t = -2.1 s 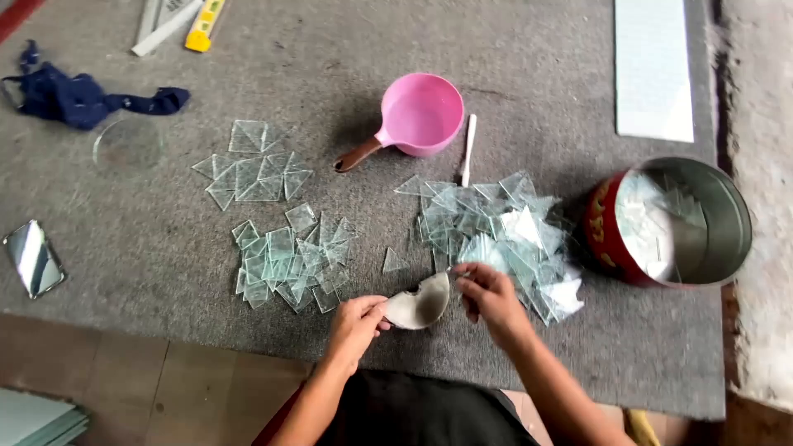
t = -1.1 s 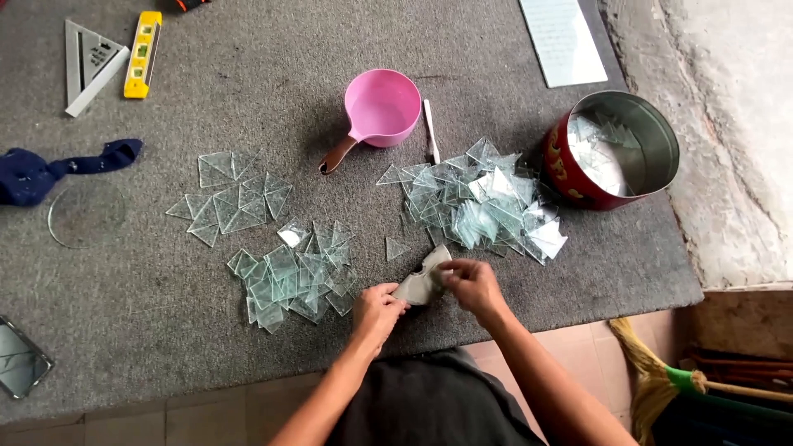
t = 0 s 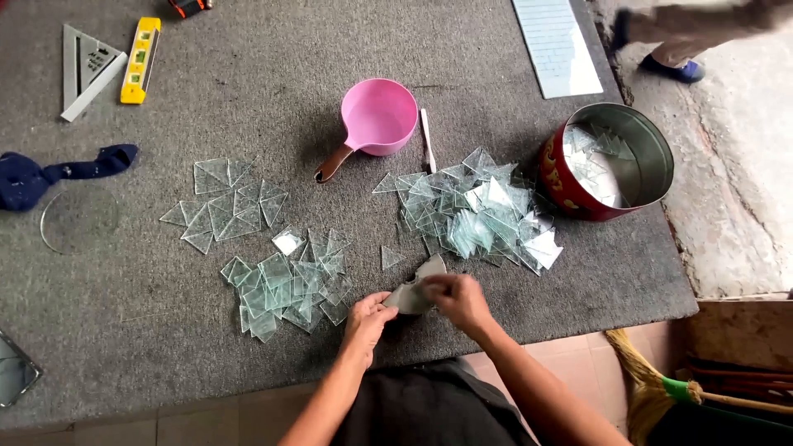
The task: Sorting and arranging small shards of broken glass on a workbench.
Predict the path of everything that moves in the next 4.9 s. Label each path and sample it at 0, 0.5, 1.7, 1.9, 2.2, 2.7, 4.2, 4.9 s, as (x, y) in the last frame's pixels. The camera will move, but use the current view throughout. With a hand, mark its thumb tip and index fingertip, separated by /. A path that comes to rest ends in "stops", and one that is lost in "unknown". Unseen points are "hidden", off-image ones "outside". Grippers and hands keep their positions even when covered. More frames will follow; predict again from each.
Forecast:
small clear glass shard: (420, 291) (430, 287) (450, 285) (455, 290) (440, 292) (443, 298) (423, 288) (428, 280)
small square glass piece: hidden hidden hidden hidden (248, 289) (151, 279) (134, 286) (134, 286)
left hand: (397, 311)/(393, 296) (397, 310)/(393, 294) (372, 300)/(371, 289) (282, 284)/(261, 277) (269, 292)/(239, 294) (167, 285)/(137, 271) (385, 311)/(386, 294) (385, 307)/(387, 294)
right hand: (429, 292)/(420, 286) (442, 290)/(433, 279) (452, 283)/(459, 268) (454, 295)/(463, 283) (440, 297)/(443, 282) (442, 300)/(446, 291) (418, 290)/(424, 291) (422, 293)/(430, 279)

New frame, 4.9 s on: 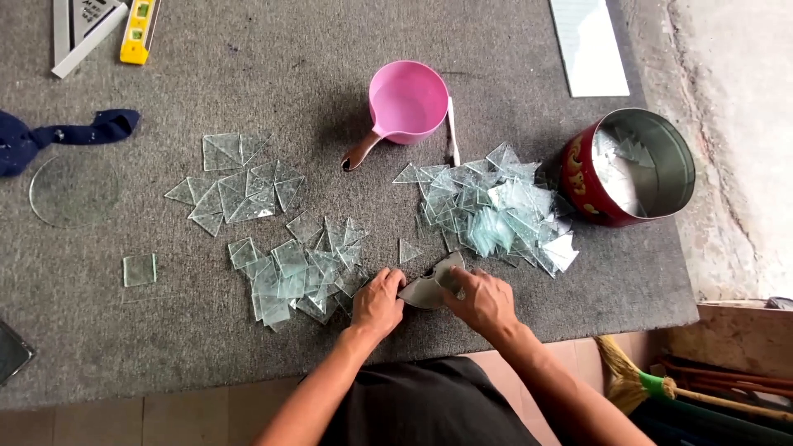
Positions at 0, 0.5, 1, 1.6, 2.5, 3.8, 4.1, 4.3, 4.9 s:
small clear glass shard: (447, 280) (439, 298) (451, 296) (455, 287) (461, 276) hidden hidden (470, 281) (438, 293)
right hand: (442, 293)/(449, 279) (431, 304)/(437, 298) (440, 302)/(443, 296) (447, 308)/(454, 274) (455, 283)/(455, 278) unknown

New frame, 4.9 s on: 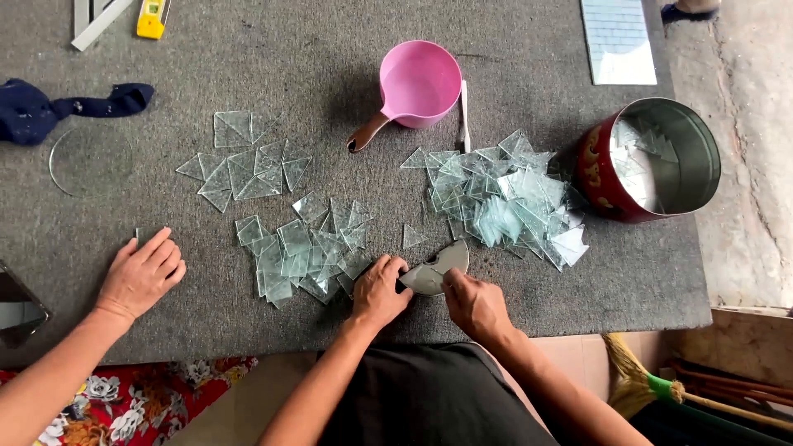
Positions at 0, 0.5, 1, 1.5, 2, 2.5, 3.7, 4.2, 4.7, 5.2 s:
small clear glass shard: (439, 278) (453, 271) (450, 283) (449, 272) (451, 272) (447, 280) (447, 281) (330, 262) hidden hidden
left hand: (406, 290)/(404, 274) (405, 291)/(403, 274) (404, 291)/(402, 275) (403, 291)/(402, 275) (402, 291)/(401, 276) (405, 290)/(402, 275) (438, 283)/(434, 277) (332, 260)/(328, 250) (284, 253)/(278, 235) (168, 213)/(188, 204)
right hand: (453, 277)/(453, 285) (469, 279)/(456, 270) (457, 288)/(449, 281) (458, 276)/(449, 271) (455, 277)/(446, 283) (456, 276)/(449, 284) (457, 279)/(454, 289) (427, 253)/(428, 244) (417, 229)/(415, 234) (437, 211)/(448, 217)

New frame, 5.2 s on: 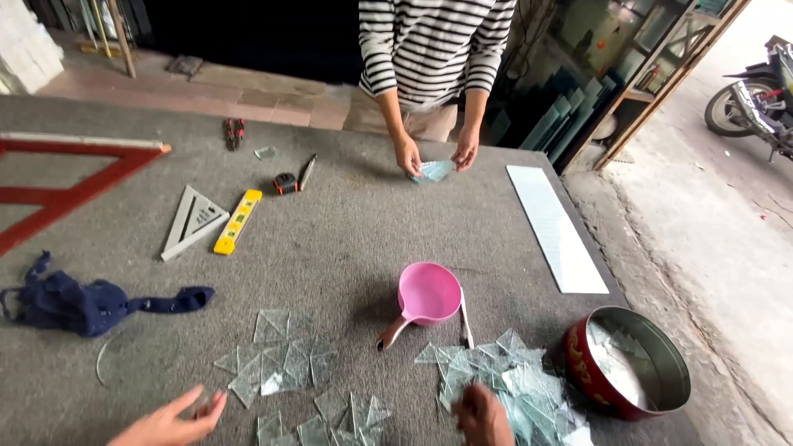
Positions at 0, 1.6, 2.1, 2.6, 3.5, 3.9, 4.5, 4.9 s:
right hand: (453, 401)/(463, 407) (428, 241)/(428, 254) (484, 308)/(486, 315) (501, 441)/outside outside outside outside outside

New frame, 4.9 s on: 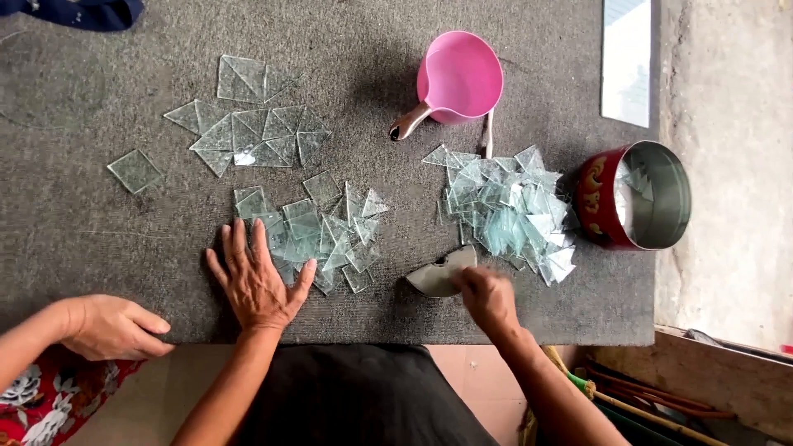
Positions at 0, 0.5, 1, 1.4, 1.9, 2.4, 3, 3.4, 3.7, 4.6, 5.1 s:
small triangular glass piece: (456, 275) (448, 284) (462, 276) (456, 275) (460, 279) (473, 269) (470, 265) (445, 282) (448, 270) (461, 269) (451, 276)
right hand: (447, 283)/(447, 292) (450, 281)/(452, 286) (450, 287)/(450, 288) (460, 278)/(457, 281) (461, 280)/(461, 279) (472, 271)/(472, 271) (477, 270)/(476, 260) (455, 298)/(441, 290) (462, 279)/(454, 278) (472, 283)/(457, 278) (460, 285)/(450, 287)

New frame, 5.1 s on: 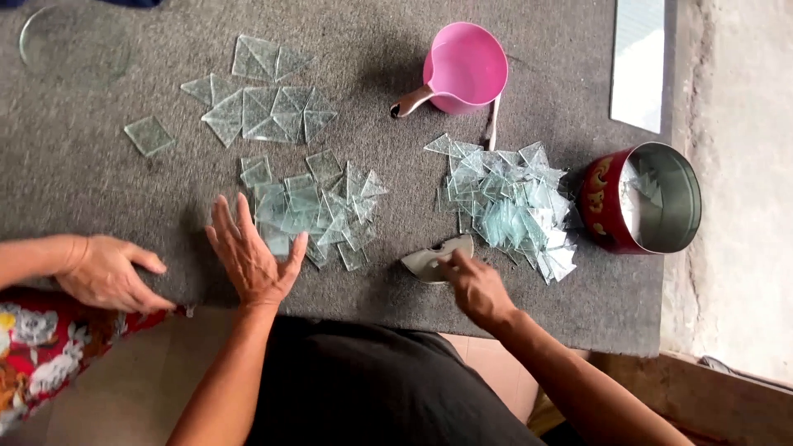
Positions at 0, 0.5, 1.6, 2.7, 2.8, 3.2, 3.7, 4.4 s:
gray half-disc grinding stone: (435, 260) (441, 260) (445, 260) (453, 259) (452, 254) (464, 260) (473, 255) (468, 261)
small triangular glass piece: (442, 260) (448, 266) (457, 266) hidden hidden (485, 264) (465, 264) (485, 263)
left hand: (305, 237)/(241, 196) (404, 259)/(396, 274) (423, 262)/(420, 261) (434, 263)/(425, 266) (435, 263)/(428, 266) (438, 263)/(433, 260) (449, 264)/(442, 242) (442, 259)/(436, 246)
right hand: (451, 268)/(442, 272) (461, 267)/(447, 274) (475, 267)/(453, 261) (480, 255)/(477, 267) (460, 262)/(462, 267) (487, 266)/(482, 263) (466, 279)/(456, 270) (483, 268)/(483, 263)

